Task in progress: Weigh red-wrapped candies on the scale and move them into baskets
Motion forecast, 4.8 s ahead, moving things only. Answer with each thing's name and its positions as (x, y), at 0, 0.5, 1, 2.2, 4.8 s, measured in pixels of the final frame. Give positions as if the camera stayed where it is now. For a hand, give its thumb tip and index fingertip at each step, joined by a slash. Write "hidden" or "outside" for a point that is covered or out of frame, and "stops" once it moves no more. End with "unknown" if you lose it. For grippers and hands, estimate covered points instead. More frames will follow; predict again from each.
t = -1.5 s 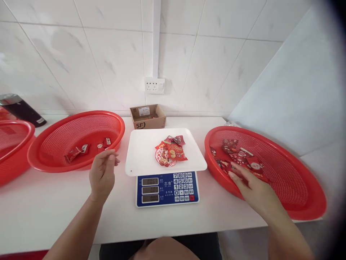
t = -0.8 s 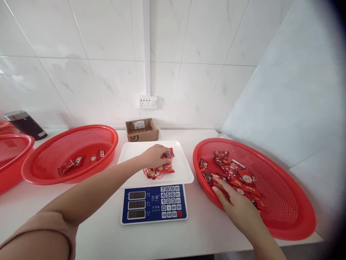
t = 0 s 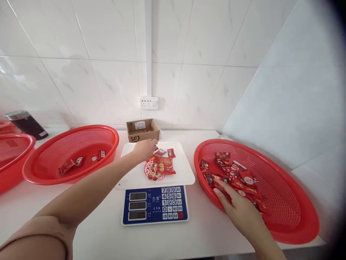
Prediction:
round red-and-white cartoon candy packet: (153, 169) (153, 169) (153, 169) (153, 172) (143, 174)
flat red-and-white candy packet: (161, 152) (166, 153) (200, 205) (224, 185) (223, 190)
left hand: (159, 147)/(156, 146) (167, 153)/(167, 144) (201, 217)/(200, 192) (153, 169)/(156, 168) unknown
right hand: (217, 188)/(214, 181) (217, 188)/(214, 180) (202, 215)/(199, 184) (221, 187)/(216, 182) (217, 186)/(213, 181)

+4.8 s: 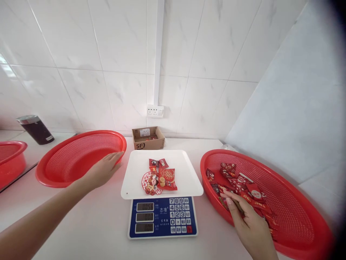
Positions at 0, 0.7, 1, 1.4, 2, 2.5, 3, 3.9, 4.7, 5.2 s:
round red-and-white cartoon candy packet: (151, 183) (151, 183) (151, 183) (151, 183) (151, 183) (151, 183) (151, 183) (141, 171) (98, 161) (98, 161)
large square red snack packet: (167, 179) (167, 179) (167, 179) (167, 179) (167, 179) (167, 179) (167, 179) (167, 179) (167, 178) (110, 152)
small dark red-and-black candy: (154, 163) (137, 145) (104, 163) (104, 163) (104, 163) (104, 163) (104, 163) (104, 163) hidden hidden
small square red candy: (163, 163) (163, 163) (163, 163) (163, 163) (163, 163) (163, 163) (161, 162) (96, 155) (96, 155) hidden
small orange-red candy: (154, 170) (154, 170) (154, 170) (149, 168) (137, 162) (117, 160) (92, 157) stops

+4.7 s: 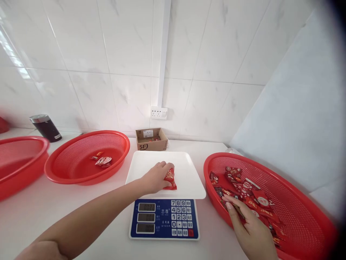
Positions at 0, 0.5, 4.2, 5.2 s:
large square red snack packet: (169, 178) (113, 152) (110, 149) (110, 149)
left hand: (170, 184)/(174, 169) (118, 152)/(116, 146) (119, 179)/(121, 174) (116, 177)/(119, 174)
right hand: (228, 205)/(224, 199) (228, 204)/(224, 198) (225, 194)/(220, 191) (171, 159)/(170, 158)

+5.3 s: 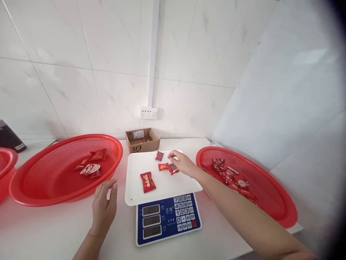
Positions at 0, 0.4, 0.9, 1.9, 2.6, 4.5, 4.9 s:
red candy with dark picture: (173, 169) (171, 170) hidden (163, 179) stops
red candy with pale lettering: hidden (174, 167) hidden (176, 174) stops
right hand: (169, 160)/(167, 160) (164, 159)/(160, 156) unknown

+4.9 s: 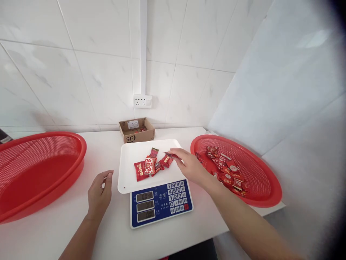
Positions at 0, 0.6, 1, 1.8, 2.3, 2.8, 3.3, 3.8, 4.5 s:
rectangular red candy with gold lettering: (141, 170) (141, 170) (141, 169) (144, 168) (144, 168) hidden hidden hidden (77, 144)
red candy with white pattern: (150, 166) (150, 166) (150, 161) (69, 178) stops
small dark red-and-black candy: (169, 155) (161, 159) stops
left hand: (111, 175)/(113, 172) (114, 175)/(115, 173) (111, 175)/(113, 172) (109, 175)/(111, 172) (103, 174)/(103, 170) (170, 171)/(167, 153) (171, 177)/(168, 162) (164, 170)/(159, 156) (86, 138)/(80, 140)
right hand: (178, 158)/(167, 153) (162, 174)/(161, 159) (139, 184)/(136, 174) (207, 174)/(205, 171) (207, 175)/(206, 171) stops

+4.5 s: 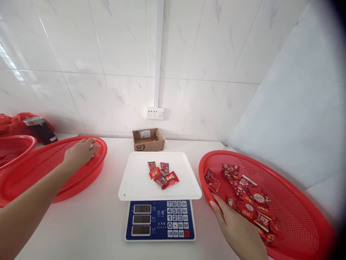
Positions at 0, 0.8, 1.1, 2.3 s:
rectangular red candy with gold lettering: (93, 148) (52, 189) stops
small orange-red candy: (155, 173) (160, 172) (138, 159) (76, 175)
red candy with dark picture: (162, 181) (162, 181) (162, 181) (168, 179)
left hand: (101, 144)/(97, 144) (159, 174)/(164, 171) (133, 160)/(137, 161) (174, 178)/(175, 170)

